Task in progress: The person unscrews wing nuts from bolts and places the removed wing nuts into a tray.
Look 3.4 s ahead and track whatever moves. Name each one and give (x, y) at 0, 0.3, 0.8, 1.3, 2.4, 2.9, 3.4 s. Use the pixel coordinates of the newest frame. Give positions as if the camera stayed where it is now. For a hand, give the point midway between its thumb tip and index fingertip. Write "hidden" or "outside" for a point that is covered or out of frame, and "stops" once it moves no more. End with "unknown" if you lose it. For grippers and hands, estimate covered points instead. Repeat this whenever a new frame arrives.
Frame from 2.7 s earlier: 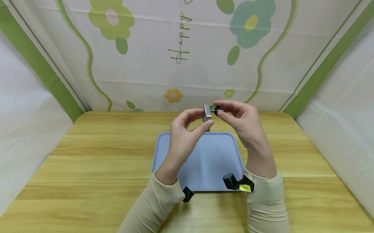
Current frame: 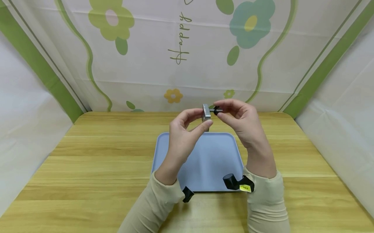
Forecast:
right hand: (216, 110) (218, 107) (224, 105) (222, 106) (218, 109) (219, 107) unknown

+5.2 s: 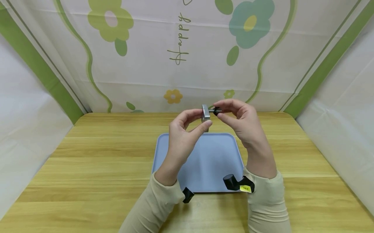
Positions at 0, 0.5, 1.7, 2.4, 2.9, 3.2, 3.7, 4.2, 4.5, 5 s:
right hand: (216, 110) (225, 103) (218, 109) (223, 105) (225, 104) (223, 105) (220, 108) (218, 110) (217, 111) (221, 107)

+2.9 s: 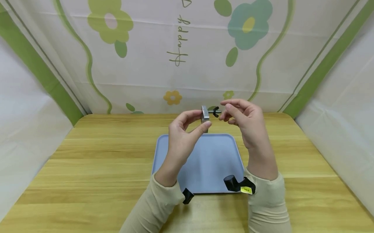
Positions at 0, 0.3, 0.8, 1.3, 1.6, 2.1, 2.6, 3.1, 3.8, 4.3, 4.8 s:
right hand: (225, 105) (222, 105) (219, 109) (217, 111) (217, 112) (220, 107) (222, 106) (220, 108) (217, 109) (217, 110) (221, 106)

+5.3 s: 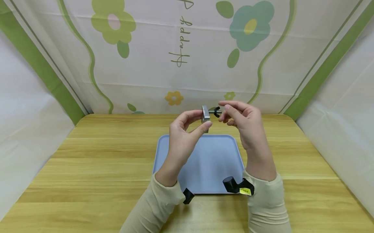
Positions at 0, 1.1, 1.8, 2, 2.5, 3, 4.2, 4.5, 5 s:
right hand: (223, 105) (218, 109) (218, 112) (220, 110) (226, 106) (221, 109) (217, 112) (217, 114) (227, 104)

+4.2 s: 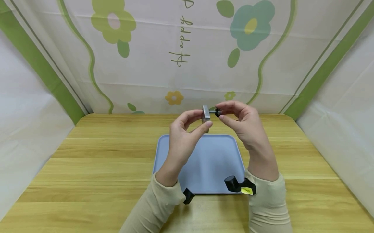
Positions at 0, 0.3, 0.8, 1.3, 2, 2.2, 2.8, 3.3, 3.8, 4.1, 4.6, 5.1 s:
right hand: (218, 112) (217, 114) (227, 104) (222, 108) (218, 109) (218, 110) (224, 108) (225, 106) (221, 108) (220, 109) (219, 110) (222, 107)

